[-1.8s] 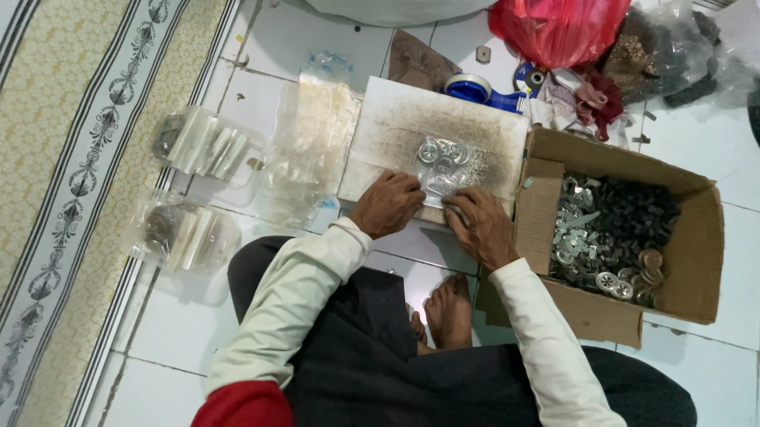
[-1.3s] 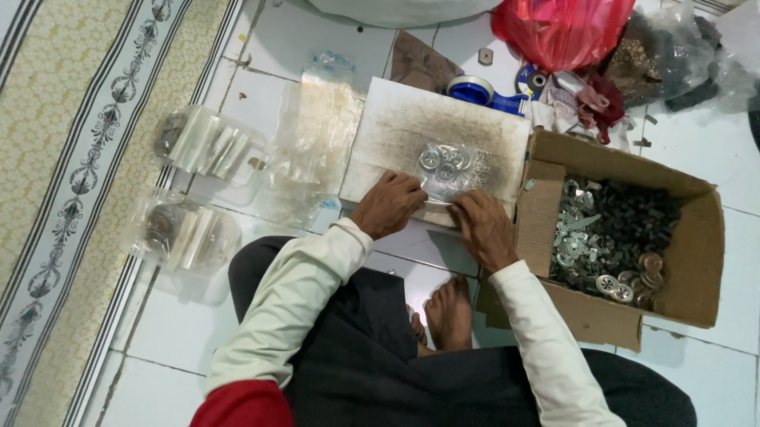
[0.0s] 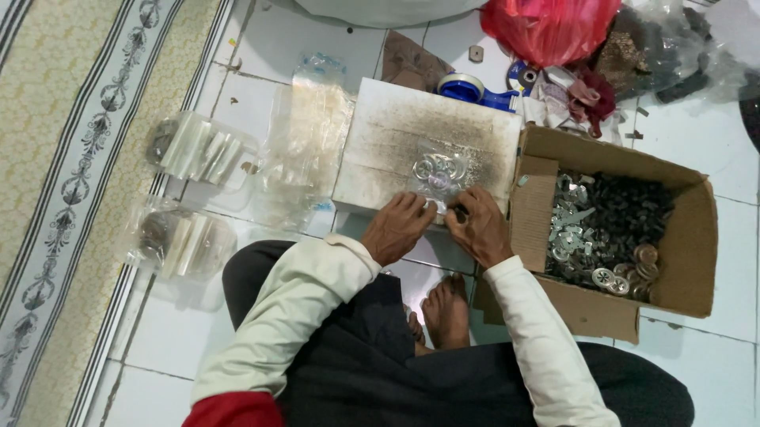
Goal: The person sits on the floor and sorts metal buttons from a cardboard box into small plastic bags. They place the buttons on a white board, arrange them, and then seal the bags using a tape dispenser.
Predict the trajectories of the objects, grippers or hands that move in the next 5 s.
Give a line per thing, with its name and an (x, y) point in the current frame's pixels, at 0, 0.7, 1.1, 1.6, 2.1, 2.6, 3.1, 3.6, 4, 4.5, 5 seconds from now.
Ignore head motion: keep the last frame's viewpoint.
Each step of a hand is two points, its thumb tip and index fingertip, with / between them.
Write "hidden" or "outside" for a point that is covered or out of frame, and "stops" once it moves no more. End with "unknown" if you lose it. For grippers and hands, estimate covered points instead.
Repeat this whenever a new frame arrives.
left hand: (425, 221)/(438, 205) (419, 235)/(442, 208) (426, 236)/(443, 209) (426, 233)/(444, 206) (426, 236)/(446, 205) (424, 233)/(448, 203) (423, 231)/(447, 202) (420, 226)/(445, 201) (422, 228)/(447, 202) (430, 231)/(449, 204) (431, 234)/(444, 206)
right hand: (452, 212)/(454, 209) (484, 195)/(486, 186) (527, 104)/(527, 94) (507, 103)/(505, 100) (510, 95)/(518, 98) (531, 103)/(538, 108) (519, 102)/(539, 105) (526, 113)/(535, 93) (530, 72)/(555, 47) (451, 194)/(434, 145) (443, 204)/(430, 163)

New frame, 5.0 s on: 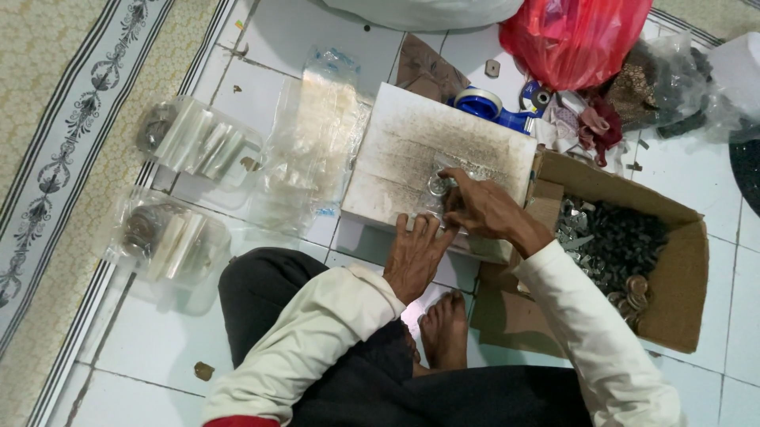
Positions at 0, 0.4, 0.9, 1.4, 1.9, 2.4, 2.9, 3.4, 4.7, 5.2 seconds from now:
clear plastic bag of metal buttons: (439, 192) (441, 190) (453, 192) (449, 196) (449, 206) (451, 210) (449, 219) (389, 213) (170, 232) (158, 236)
left hand: (434, 249)/(450, 223) (436, 249)/(443, 233) (439, 250)/(457, 225) (434, 226)/(428, 220) (448, 242)/(450, 238) (444, 196)/(438, 179) (429, 211)/(427, 204) (360, 204)/(359, 186) (177, 224)/(168, 211) (445, 252)/(450, 239)
right hand: (450, 221)/(441, 178) (450, 218)/(449, 180) (455, 206)/(488, 182) (466, 228)/(476, 227) (469, 232)/(470, 238) (468, 230)/(465, 243) (456, 236)/(461, 246) (389, 241)/(400, 253) (226, 293)/(220, 281) (503, 277)/(506, 270)

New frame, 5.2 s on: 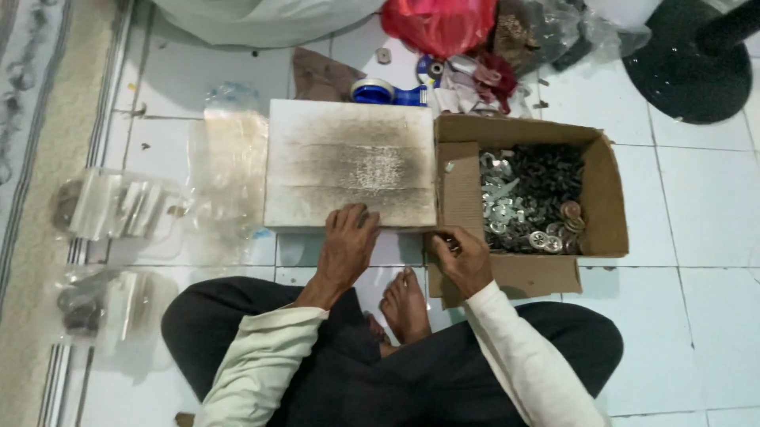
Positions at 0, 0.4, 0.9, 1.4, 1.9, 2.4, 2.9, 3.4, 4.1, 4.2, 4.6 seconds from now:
round silver metal button: hidden hidden hidden hidden hidden hidden hidden (546, 218) (539, 212) (539, 213) (481, 195)
round silver metal button: hidden hidden hidden hidden hidden hidden (573, 232) (566, 217) (576, 236) (564, 225) (527, 192)
left hand: (378, 231)/(377, 217) (371, 237)/(378, 220) (495, 230)/(500, 225) (550, 231)/(540, 239) (548, 235)/(548, 234) (548, 231)/(549, 227) (545, 226)/(552, 223) (556, 217)/(554, 216) (543, 208)/(545, 204) (546, 209)/(546, 204) (479, 195)/(479, 192)
right hand: (436, 237)/(437, 230) (422, 247)/(421, 236) (582, 218)/(582, 218) (583, 232)/(581, 234) (602, 231)/(609, 232) (589, 227)/(609, 229) (581, 223)/(594, 225) (575, 211)/(577, 212) (584, 231)/(583, 228) (587, 222)/(592, 219) (533, 190)/(537, 184)

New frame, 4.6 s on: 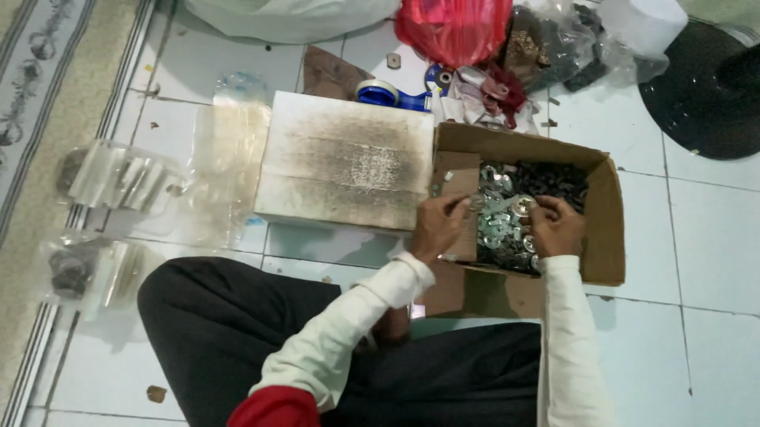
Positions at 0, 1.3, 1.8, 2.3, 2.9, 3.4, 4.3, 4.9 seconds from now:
round silver metal button: (474, 204) (324, 162) (324, 162) (324, 162) hidden hidden hidden hidden
round silver metal button: (522, 206) (358, 176) (358, 176) (358, 176) hidden hidden hidden hidden
round silver metal button: hidden hidden hidden (489, 217) (333, 165) stops
round silver metal button: hidden hidden (561, 243) (532, 208) (369, 172) stops
left hand: (470, 203)/(471, 200) (530, 244)/(533, 243) (537, 244)/(543, 242) (499, 212)/(498, 209) (328, 162)/(324, 154) (475, 220)/(478, 214) (501, 243)/(493, 247) (502, 242)/(494, 244)
right hand: (528, 205)/(533, 199) (568, 253)/(570, 244) (572, 242)/(575, 238) (538, 206)/(545, 202) (389, 178)/(388, 169) (539, 239)/(538, 229) (548, 261)/(558, 252) (569, 239)/(569, 239)

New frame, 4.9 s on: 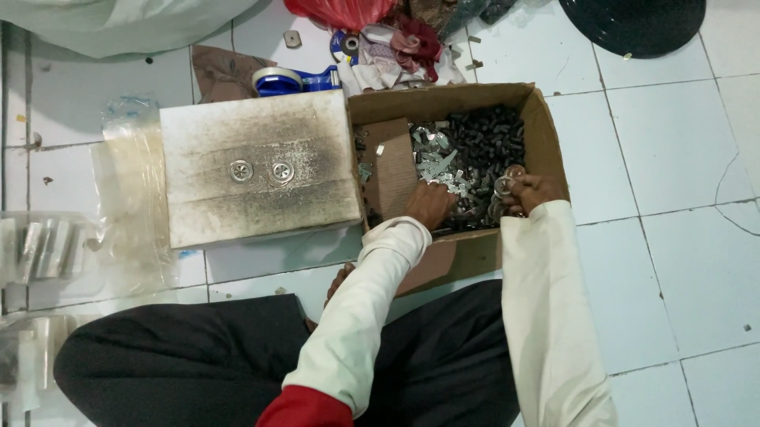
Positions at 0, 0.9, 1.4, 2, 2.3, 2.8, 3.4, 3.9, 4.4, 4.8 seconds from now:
round silver metal button: hidden (452, 187) (453, 166) (378, 188) (280, 171) (248, 170) (237, 173) stops
round silver metal button: (505, 186) (496, 189) (473, 182) (436, 159) (314, 192) (296, 185) (274, 176) stops
round silver metal button: hidden hidden hidden hidden hidden hidden hidden hidden (476, 185) (399, 183)
round silver metal button: hidden hidden hidden hidden hidden hidden hidden hidden (514, 187) (474, 169)
left hand: (447, 203)/(441, 207) (456, 191)/(459, 186) (449, 166)/(447, 166) (358, 190)/(361, 186) (258, 183)/(258, 177) (264, 180)/(260, 172) (484, 199)/(489, 194) (489, 193)/(490, 196) (468, 177)/(470, 176) (391, 185)/(394, 183)
right hand: (508, 184)/(508, 183) (495, 183)/(502, 171) (479, 180)/(482, 171) (445, 162)/(451, 155) (324, 191)/(331, 184) (444, 166)/(444, 154) (517, 212)/(521, 201) (510, 209)/(511, 204) (521, 188)/(528, 178) (481, 164)/(489, 157)

